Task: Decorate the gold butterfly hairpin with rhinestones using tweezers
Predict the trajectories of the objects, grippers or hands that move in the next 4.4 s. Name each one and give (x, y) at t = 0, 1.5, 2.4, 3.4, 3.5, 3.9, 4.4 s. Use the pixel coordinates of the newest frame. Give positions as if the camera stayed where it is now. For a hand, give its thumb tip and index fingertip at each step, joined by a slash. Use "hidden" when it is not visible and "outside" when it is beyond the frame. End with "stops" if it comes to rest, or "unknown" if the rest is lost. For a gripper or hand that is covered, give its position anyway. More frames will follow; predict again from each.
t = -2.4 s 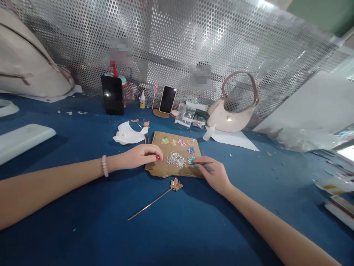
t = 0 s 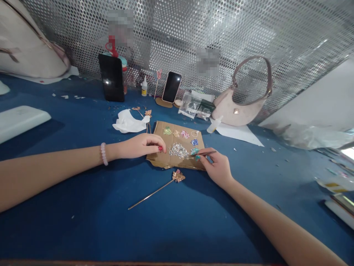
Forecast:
metal tweezers: (201, 154) (203, 154) (190, 144) (191, 154) stops
right hand: (200, 154)/(196, 156) (202, 154)/(198, 156) (188, 145)/(184, 146) (186, 155)/(182, 156) (186, 155)/(181, 156) (185, 154)/(180, 156) (184, 155)/(179, 157)

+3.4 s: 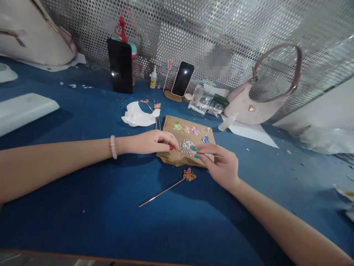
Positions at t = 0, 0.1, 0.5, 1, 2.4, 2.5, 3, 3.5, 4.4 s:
metal tweezers: (206, 153) (206, 153) (204, 154) (204, 154) (207, 156) (208, 157) (208, 151) (208, 147) (210, 142)
left hand: (170, 148)/(179, 153) (170, 149)/(179, 153) (171, 150)/(179, 155) (171, 151)/(179, 155) (172, 152)/(178, 156) (173, 153)/(176, 157) (174, 152)/(173, 159) (172, 156)/(161, 160) (175, 148)/(166, 156)
right hand: (199, 153)/(195, 154) (199, 153)/(195, 154) (198, 152)/(193, 154) (198, 153)/(192, 155) (200, 154)/(194, 158) (200, 154)/(195, 157) (200, 151)/(196, 151) (203, 147)/(199, 147) (207, 143)/(208, 138)

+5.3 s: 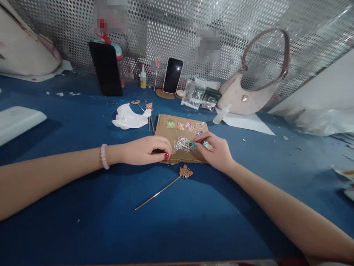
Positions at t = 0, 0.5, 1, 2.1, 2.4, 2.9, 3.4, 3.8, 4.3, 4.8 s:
metal tweezers: (198, 140) (197, 140) (209, 136) (209, 132) (208, 134) (208, 136) stops
right hand: (196, 142)/(194, 143) (196, 142)/(193, 143) (206, 137)/(205, 137) (213, 131)/(212, 132) (210, 134)/(207, 135) (209, 135)/(205, 137) (212, 135)/(207, 137) (211, 137)/(207, 139) (211, 138)/(207, 140) (208, 138)/(206, 140)

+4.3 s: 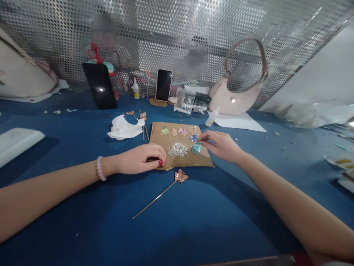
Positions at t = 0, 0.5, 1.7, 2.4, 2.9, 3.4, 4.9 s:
metal tweezers: (200, 140) (200, 141) (195, 146) (195, 146) (195, 147) (194, 147) (198, 145)
left hand: (162, 162)/(163, 168) (161, 162)/(163, 168) (161, 165)/(164, 168) (162, 169)/(156, 171) (163, 177)/(159, 178) (161, 202)/(160, 194) (160, 175)/(166, 178)
right hand: (202, 141)/(199, 143) (200, 142)/(198, 143) (194, 147)/(192, 148) stops

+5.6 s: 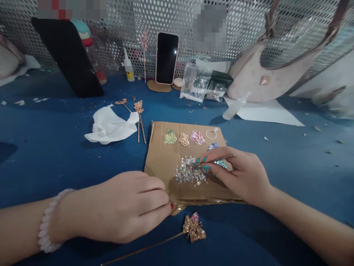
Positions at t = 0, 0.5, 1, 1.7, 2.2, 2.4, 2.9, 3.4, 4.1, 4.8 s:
metal tweezers: (213, 160) (215, 155) (212, 155) (206, 162) (216, 152) (217, 152) (215, 156) (215, 158) (216, 159) (218, 159)
left hand: (160, 211)/(171, 212) (160, 214)/(170, 212) (161, 215)/(170, 211) (165, 216)/(181, 211) (165, 218)/(176, 213) (164, 221)/(174, 213) (163, 218)/(173, 212) (165, 218)/(175, 212) (165, 218)/(176, 213) (165, 222)/(176, 216)
right hand: (206, 161)/(206, 163) (211, 156)/(209, 157) (210, 158)/(206, 159) (206, 167)/(203, 167) (214, 154)/(211, 150) (217, 155)/(211, 151) (215, 161)/(211, 161) (214, 163)/(210, 163) (217, 166)/(211, 164) (216, 165)/(212, 166)

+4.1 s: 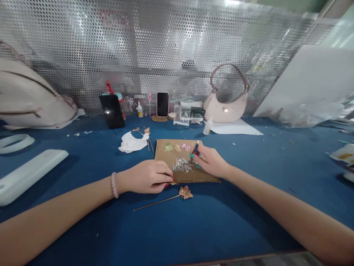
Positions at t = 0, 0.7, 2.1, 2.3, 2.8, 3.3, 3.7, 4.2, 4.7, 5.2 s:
metal tweezers: (194, 152) (195, 151) (193, 154) (194, 153) (194, 154) (193, 153) (193, 144) (181, 138) (185, 136) (185, 135)
right hand: (195, 155)/(193, 156) (194, 154)/(193, 157) (194, 157)/(192, 159) (195, 156)/(192, 158) (195, 157)/(192, 159) (195, 155)/(192, 157) (192, 146)/(190, 146) (180, 138)/(180, 138) (185, 137)/(184, 137) (185, 138)/(184, 138)

